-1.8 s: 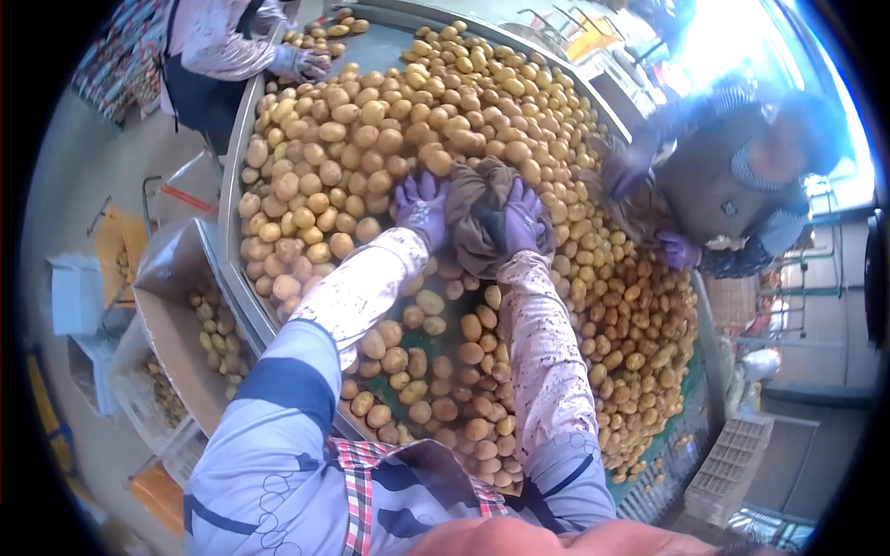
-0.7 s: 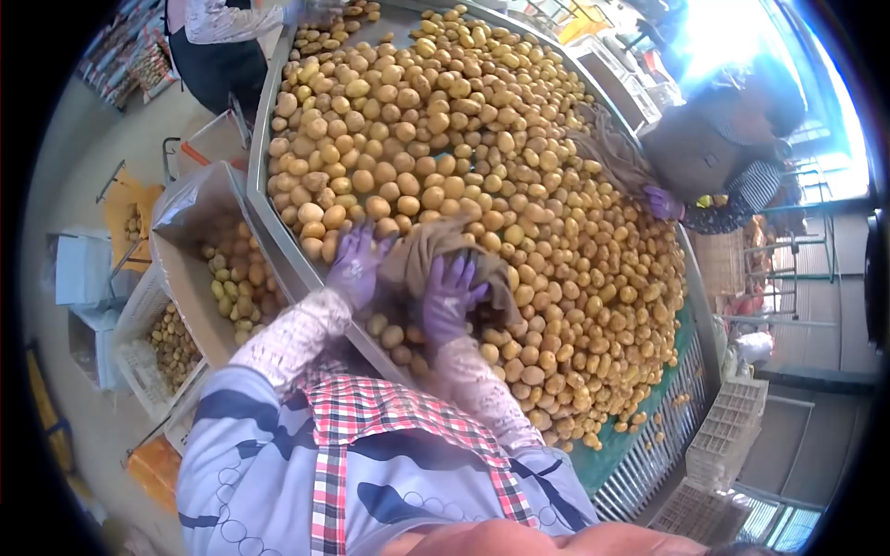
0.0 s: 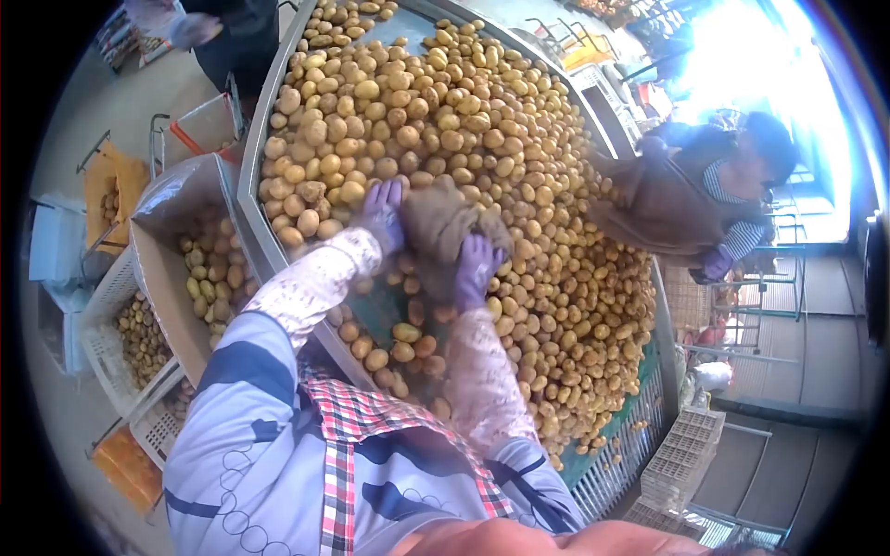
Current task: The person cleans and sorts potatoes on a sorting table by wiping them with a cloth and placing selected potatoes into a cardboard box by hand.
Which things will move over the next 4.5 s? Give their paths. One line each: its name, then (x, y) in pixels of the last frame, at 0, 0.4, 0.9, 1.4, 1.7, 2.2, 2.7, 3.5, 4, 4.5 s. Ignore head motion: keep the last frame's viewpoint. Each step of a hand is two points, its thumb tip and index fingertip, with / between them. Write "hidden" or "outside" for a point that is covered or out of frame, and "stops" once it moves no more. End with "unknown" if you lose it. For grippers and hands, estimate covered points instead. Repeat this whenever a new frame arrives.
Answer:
brown cloth: (445, 227) (466, 327) (468, 299) (473, 290) (472, 288) (472, 308) (470, 308) (471, 317) (461, 307) (464, 307)
left hand: (409, 232)/(410, 195) (394, 354)/(407, 337) (409, 200)/(411, 182) (496, 132)/(485, 121) (467, 190)/(455, 171) (402, 277)/(395, 261) (536, 199)/(548, 189) (455, 292)/(464, 268) (473, 232)/(472, 216) (451, 243)/(447, 225)
right hand: (464, 244)/(467, 231) (488, 356)/(501, 345) (507, 296)/(515, 300) (505, 285)/(521, 285) (505, 288)/(523, 283) (486, 330)/(507, 314) (487, 320)/(498, 317) (478, 322)/(500, 313) (496, 322)/(500, 314) (494, 318)/(499, 313)

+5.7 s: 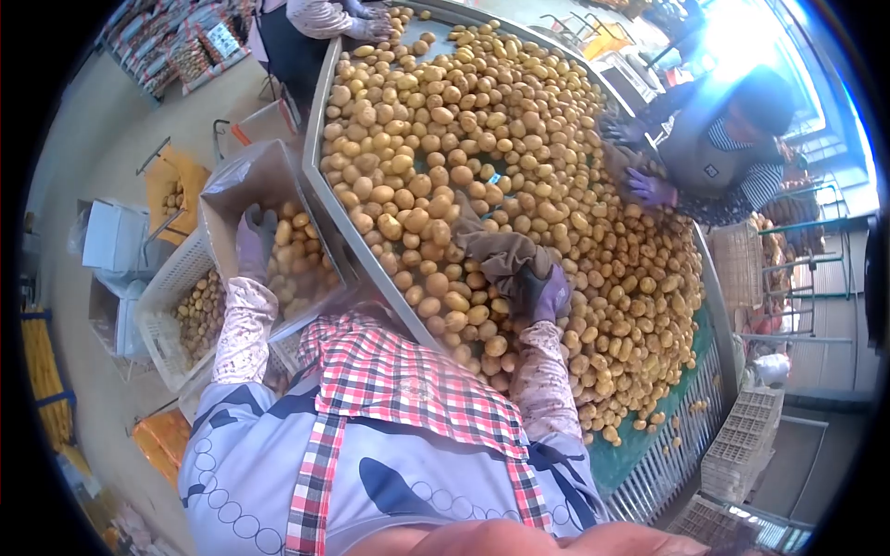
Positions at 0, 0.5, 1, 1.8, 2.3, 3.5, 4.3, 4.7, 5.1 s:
brown cloth: (506, 259) (452, 238) (464, 164) (545, 340) (561, 226) (525, 253) (523, 239) stops
oval yellow potato: hidden hidden hidden hidden hidden hidden (459, 141) (446, 252) hidden
left hand: (263, 208)/(263, 206) (439, 245)/(441, 214) (476, 171)/(485, 145) (438, 286)/(439, 241) (449, 276)/(448, 225) (411, 86)/(414, 79) (468, 148)/(456, 129) (456, 240)/(459, 225) (416, 96)/(417, 87)
right hand: (526, 266)/(543, 262) (453, 269)/(458, 254) (472, 191)/(472, 180) (509, 374)/(541, 362) (547, 226)/(556, 212) (502, 266)/(510, 265) (498, 253)/(500, 253) (500, 257)/(505, 253) (489, 259)/(512, 257)

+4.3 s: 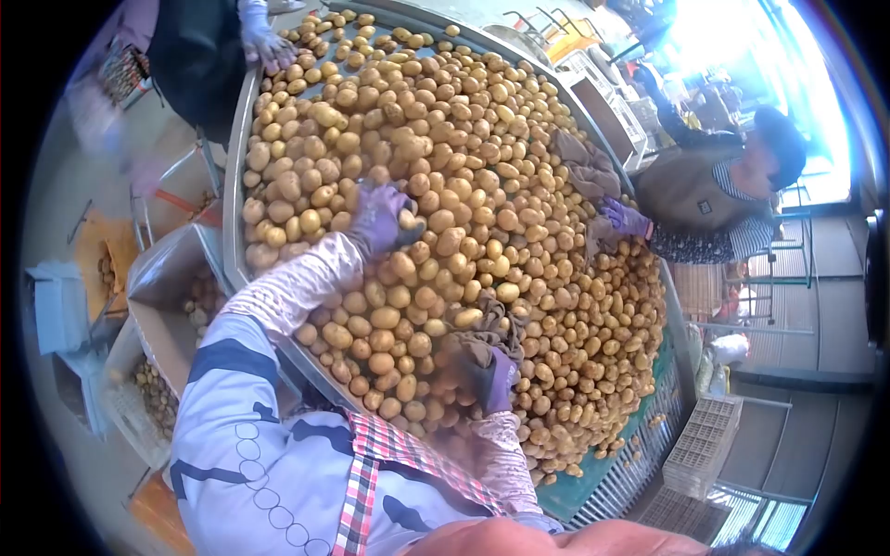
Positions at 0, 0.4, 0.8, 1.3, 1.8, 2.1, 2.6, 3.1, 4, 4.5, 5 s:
brown cloth: (487, 341) (494, 361) (490, 349) (489, 341) (489, 350) (498, 372) (575, 472) (529, 425) (525, 430) (540, 464) (484, 380)
oval yellow potato: (409, 218) (404, 365) hidden hidden hidden hidden (342, 315) (317, 344) (275, 394) hidden hidden
round yellow potato: hidden hidden hidden hidden hidden hidden hidden (394, 336) (277, 372) hidden hidden
left hand: (420, 229)/(404, 201) (414, 354)/(415, 334) (353, 156)/(353, 143) (349, 212)/(364, 199) (358, 340)/(363, 314) (356, 353)/(364, 335) (361, 314)/(359, 297) (389, 341)/(398, 321) (252, 388)/(277, 365) (358, 403)/(362, 377) (435, 397)/(430, 358)
right hand: (460, 360)/(462, 356) (464, 380)/(469, 373) (451, 376)/(476, 367) (458, 362)/(477, 355) (454, 364)/(476, 362) (483, 401)/(484, 386) (593, 499)/(601, 472) (493, 441)/(511, 442) (501, 440)/(512, 437) (556, 464)/(565, 446) (480, 407)/(487, 392)

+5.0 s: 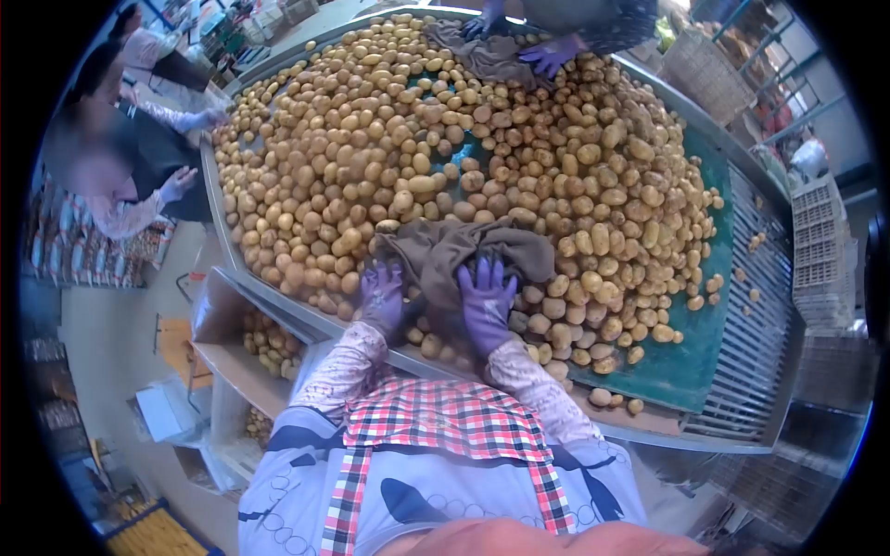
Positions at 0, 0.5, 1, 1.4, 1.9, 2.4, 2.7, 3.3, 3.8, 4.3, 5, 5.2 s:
brown cloth: (456, 257) (442, 171) (436, 219) (459, 275) (494, 330) (485, 296) (469, 269) (462, 147) (436, 246) (438, 275) (425, 210) (418, 263)
left hand: (417, 297)/(393, 260) (403, 221)/(394, 194) (398, 260)/(386, 223) (432, 337)/(423, 288) (426, 313)/(420, 283) (429, 343)/(426, 294) (432, 294)/(436, 254) (419, 195)/(416, 145) (386, 259)/(390, 239) (409, 323)/(402, 282) (390, 226)/(395, 213) (381, 286)/(380, 275)
right hand: (466, 287)/(462, 266) (416, 166)/(439, 141) (455, 248)/(450, 237) (456, 332)/(460, 307) (514, 379)/(546, 348) (481, 341)/(500, 310) (455, 302)/(468, 268) (459, 172)/(469, 137) (488, 259)/(486, 238) (480, 312)/(477, 289) (423, 214)/(442, 190) (442, 281)/(454, 257)

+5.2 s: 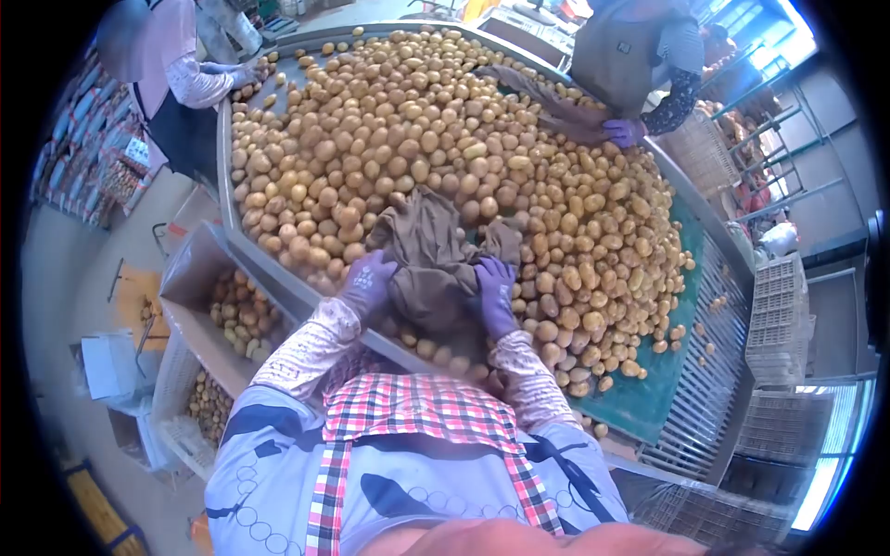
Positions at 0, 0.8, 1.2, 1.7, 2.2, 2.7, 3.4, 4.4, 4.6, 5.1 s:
brown cloth: (434, 264) (409, 211) (381, 139) (401, 256) (430, 254) (417, 149) (413, 242) (408, 169) (408, 200) (486, 276)
left hand: (390, 280)/(391, 268) (354, 209)/(352, 178) (358, 154)/(345, 121) (362, 264)/(360, 233) (380, 270)/(386, 234) (372, 167)/(360, 131) (360, 277)/(364, 244) (382, 167)/(386, 145) (376, 204)/(381, 186) (397, 309)/(407, 273)
right hand: (455, 286)/(471, 265) (383, 200)/(404, 168) (386, 114)/(414, 98) (420, 256)/(423, 244) (435, 279)/(441, 254) (395, 115)/(417, 101) (439, 255)/(445, 233) (414, 135)/(416, 125) (419, 179)/(419, 170) (556, 288)/(562, 283)

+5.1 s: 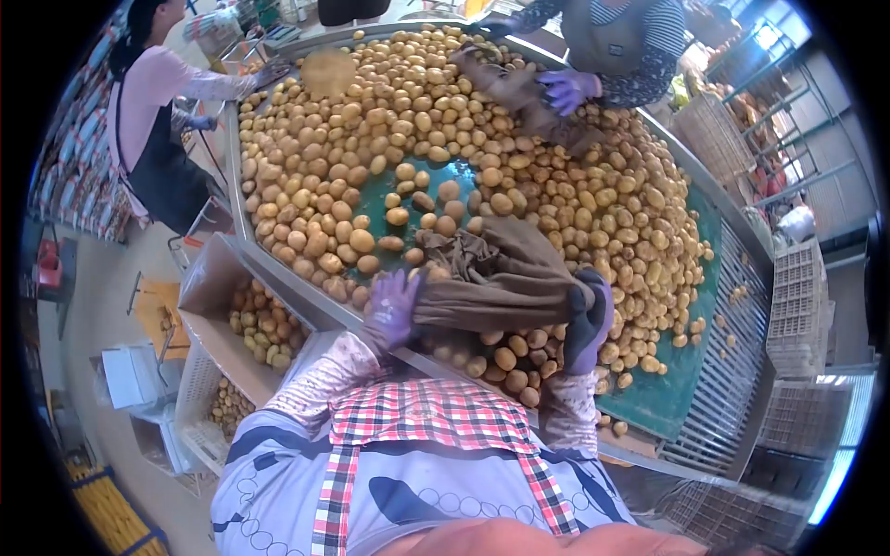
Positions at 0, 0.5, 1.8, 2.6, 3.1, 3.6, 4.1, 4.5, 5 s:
brown cloth: (498, 278) (493, 244) (432, 288) (429, 251) (426, 245) (429, 252) (412, 256) (422, 257) (429, 257)
left hand: (411, 313)/(419, 277) (451, 226)/(461, 195) (370, 292)/(360, 283) (370, 293)/(357, 276) (366, 286)/(354, 274) (370, 286)/(358, 277) (369, 284)/(355, 276) (364, 279)/(342, 256) (361, 281)/(348, 268)
right hand: (569, 288)/(575, 284) (487, 247)/(499, 228) (415, 297)/(422, 279) (408, 240)/(402, 230) (401, 249)/(401, 231) (410, 240)/(403, 235) (406, 250)/(405, 242) (401, 255)/(402, 237) (399, 255)/(406, 237)

